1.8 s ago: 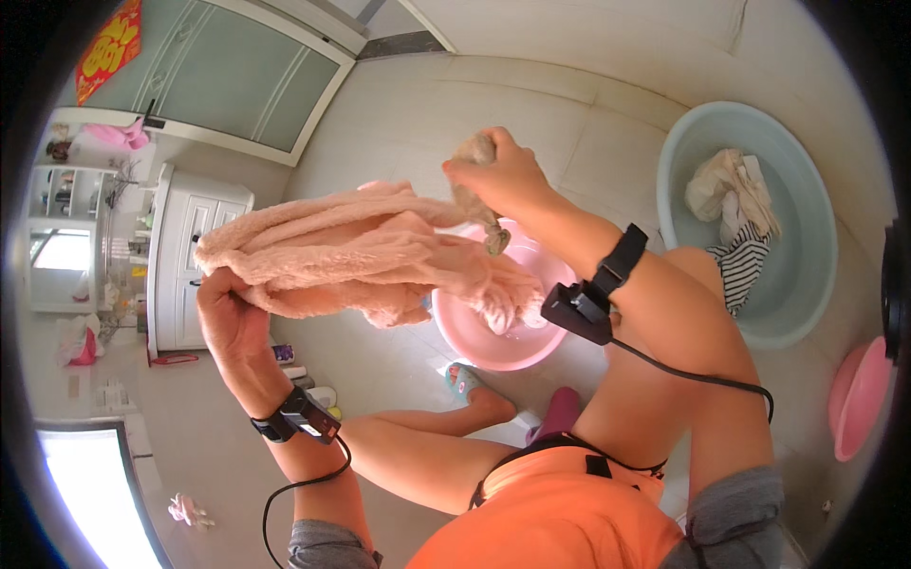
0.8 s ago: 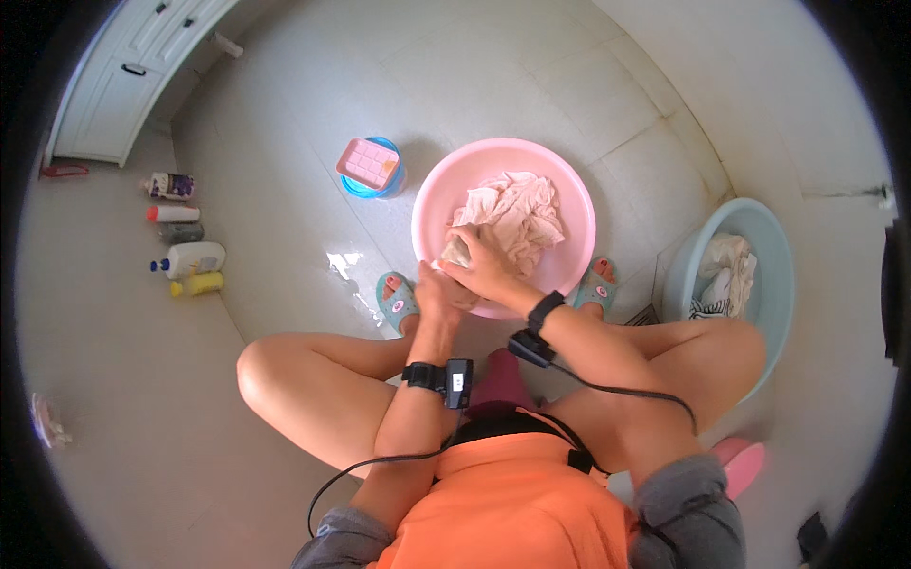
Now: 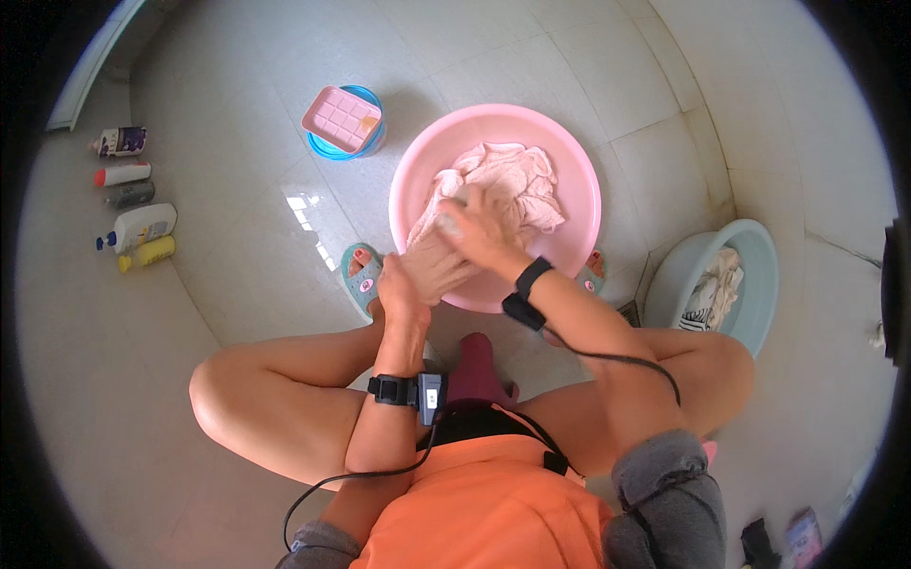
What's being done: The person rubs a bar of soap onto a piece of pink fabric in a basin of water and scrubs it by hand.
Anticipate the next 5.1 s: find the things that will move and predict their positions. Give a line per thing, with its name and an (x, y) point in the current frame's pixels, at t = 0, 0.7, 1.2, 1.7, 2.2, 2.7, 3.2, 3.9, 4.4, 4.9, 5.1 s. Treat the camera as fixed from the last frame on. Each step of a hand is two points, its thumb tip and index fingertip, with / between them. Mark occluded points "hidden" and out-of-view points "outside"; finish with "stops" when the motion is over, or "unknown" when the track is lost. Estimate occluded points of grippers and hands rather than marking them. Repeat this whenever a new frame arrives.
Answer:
pink fluffy fabric: (491, 206) (481, 213) (480, 214) (479, 216) (478, 214) (494, 199) (519, 215) (487, 208) (489, 212) (491, 215) (492, 204)
bar of soap in a mesh bag: (457, 212) (517, 156) (518, 158) (516, 159) (517, 163) (566, 194) (591, 211) (509, 168) (488, 161) (487, 166) (505, 221)
left hand: (392, 251)/(410, 248) (408, 242)/(427, 246) (408, 241)/(424, 243) (409, 241)/(427, 243) (418, 236)/(424, 243) (479, 202)/(451, 182) (518, 167)/(512, 148) (492, 260)/(488, 249) (502, 261)/(496, 251) (499, 256)/(494, 249) (506, 261)/(498, 256)
right hand: (446, 232)/(444, 204) (495, 176)/(496, 151) (494, 175)/(502, 152) (496, 175)/(497, 154) (505, 180)/(505, 157) (552, 189)/(567, 177) (582, 205)/(594, 193) (498, 190)/(492, 166) (484, 185)/(477, 159) (482, 184)/(476, 161) (498, 237)/(490, 213)

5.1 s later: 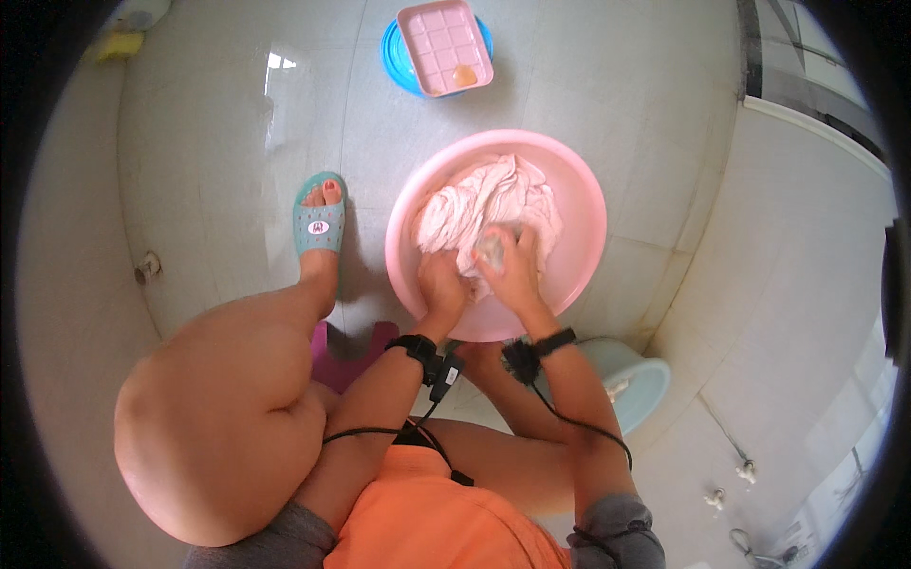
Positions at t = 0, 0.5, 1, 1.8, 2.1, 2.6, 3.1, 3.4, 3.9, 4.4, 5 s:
pink fluffy fabric: (481, 212) (487, 208) (502, 208) (492, 212) (492, 212) (492, 212) (489, 206) (499, 264) (525, 238) (492, 216) (511, 240)
bar of soap in a mesh bag: (495, 248) (501, 235) (528, 247) (525, 88) (443, 28) (445, 36) stops
left hand: (464, 276)/(459, 266) (466, 267)/(462, 255) (472, 252)/(461, 218) (493, 266)/(499, 254) (496, 267)/(502, 257) (493, 265)/(499, 259) (495, 219)/(502, 203) (614, 299)/(626, 281) (593, 251)/(609, 265) (558, 239)/(559, 240) (564, 286)/(575, 261)
right hand: (479, 258)/(490, 234) (480, 242)/(496, 220) (512, 244)/(532, 229) (517, 68)/(531, 50) (415, 29)/outside (481, 33)/(488, 5) (565, 281)/(562, 267) (670, 276)/(608, 236) (631, 262)/(617, 246) (551, 231)/(544, 217) (572, 260)/(566, 223)

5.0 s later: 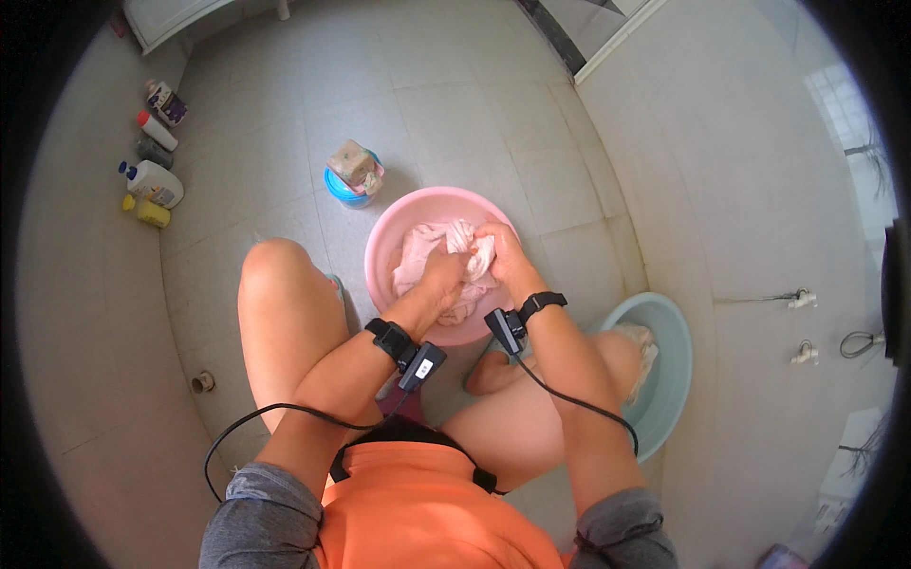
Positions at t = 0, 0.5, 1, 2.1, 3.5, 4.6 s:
pink fluffy fabric: (444, 259) (437, 260) (432, 264) (438, 258) (434, 262) (463, 255)
left hand: (475, 251)/(475, 234) (459, 227)/(468, 223) (470, 264)/(457, 237) (479, 264)/(484, 249) (475, 250)/(473, 244) (452, 253)/(463, 255)
right hand: (474, 237)/(466, 226) (465, 232)/(468, 214) (470, 240)/(473, 231) (488, 230)/(488, 226) (494, 238)/(490, 245) (534, 200)/(522, 205)

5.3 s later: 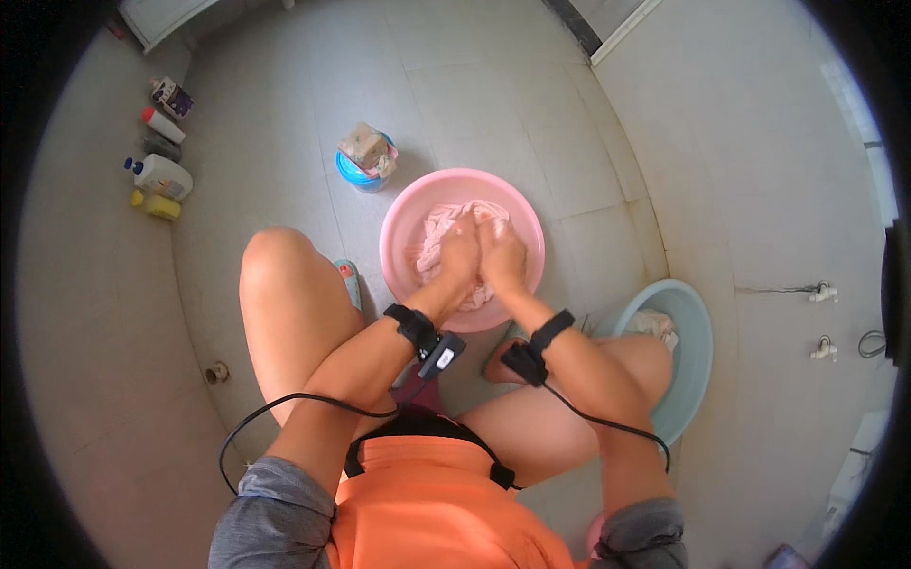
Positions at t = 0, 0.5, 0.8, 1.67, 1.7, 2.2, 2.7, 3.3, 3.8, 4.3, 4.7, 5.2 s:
pink fluffy fabric: (458, 245) (456, 248) (454, 242) (509, 240) (507, 239) (501, 211) (471, 249) (463, 251) (493, 226) (496, 242) (484, 236) (533, 184)
left hand: (466, 212)/(487, 220) (488, 227)/(497, 243) (499, 231)/(510, 232) (491, 213)/(513, 214) (487, 212)/(507, 211) (515, 176)/(533, 172) (471, 241)/(477, 244) (476, 244)/(483, 250) (525, 236)/(524, 224) (501, 252)/(520, 229) (473, 257)/(497, 231) (455, 186)/(469, 202)
right hand: (479, 219)/(486, 227) (502, 221)/(506, 231) (501, 215)/(501, 228) (567, 211)/(558, 183) (561, 212)/(551, 186) (543, 208)/(549, 179) (506, 243)/(520, 218) (483, 280)/(495, 256) (518, 283)/(522, 242) (490, 259)/(505, 211) (499, 234)/(505, 209) (607, 153)/(596, 135)

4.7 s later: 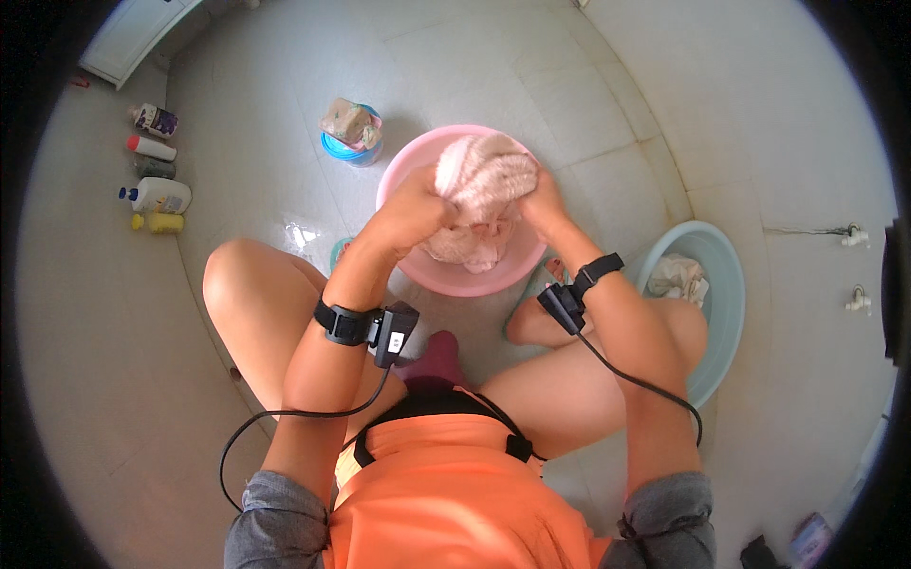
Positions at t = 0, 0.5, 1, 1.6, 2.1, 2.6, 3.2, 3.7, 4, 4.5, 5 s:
pink fluffy fabric: (480, 192) (521, 127) (515, 171) (514, 202) (520, 175) (510, 207) (531, 207) (547, 204) (558, 196) (560, 182) (552, 184)
left hand: (463, 218)/(488, 184) (437, 144)/(460, 158) (458, 155)/(488, 148) (470, 184)/(510, 182) (478, 200)/(486, 183) (498, 215)/(496, 182) (499, 211)/(513, 193) (507, 203)/(533, 184) (509, 191)/(539, 173) (495, 182)/(521, 172) (484, 180)/(512, 173)
right hand: (500, 188)/(503, 160) (596, 77)/(582, 60) (573, 121)/(537, 117) (547, 186)/(516, 185) (581, 132)/(553, 121) (540, 168)/(512, 169) (579, 166)/(557, 169) (571, 223)/(565, 227) (590, 222)/(583, 225) (594, 196)/(585, 200) (592, 212)/(583, 215)

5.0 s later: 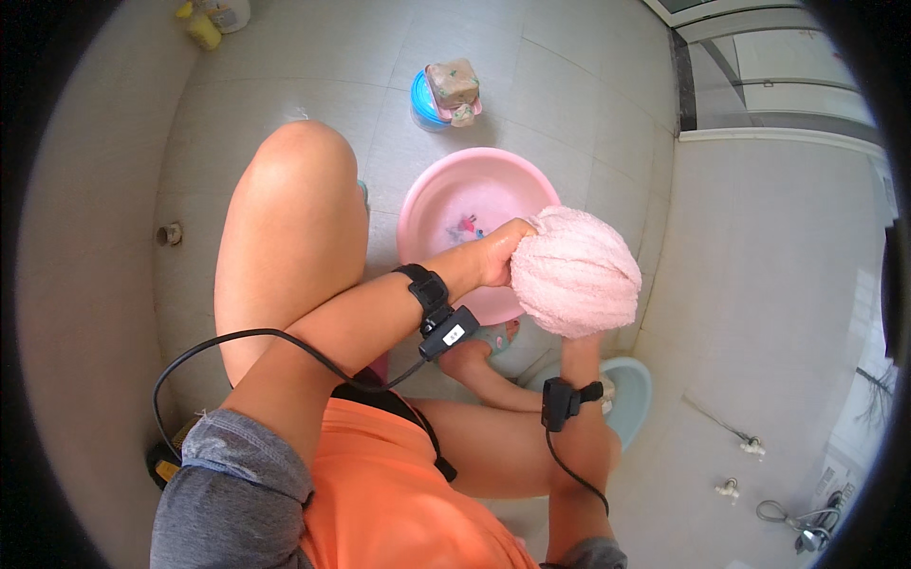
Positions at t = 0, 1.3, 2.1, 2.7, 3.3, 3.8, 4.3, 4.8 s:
pink fluffy fabric: (574, 272) (548, 290) (530, 288) (559, 271) (537, 281) (515, 287) (501, 262) (525, 260)
left hand: (547, 241)/(565, 249) (553, 263)/(557, 270) (534, 267)/(541, 276) (553, 246)/(556, 236) (552, 264)/(557, 244) (520, 264)/(530, 269) (492, 239)/(503, 242) (503, 248)/(516, 234)
right hand: (579, 309)/(566, 304) (559, 293)/(545, 289) (549, 287)/(534, 281) (587, 255)/(570, 242) (574, 263)/(557, 251) (534, 267)/(517, 260) (547, 274)/(538, 272) (596, 251)/(551, 236)

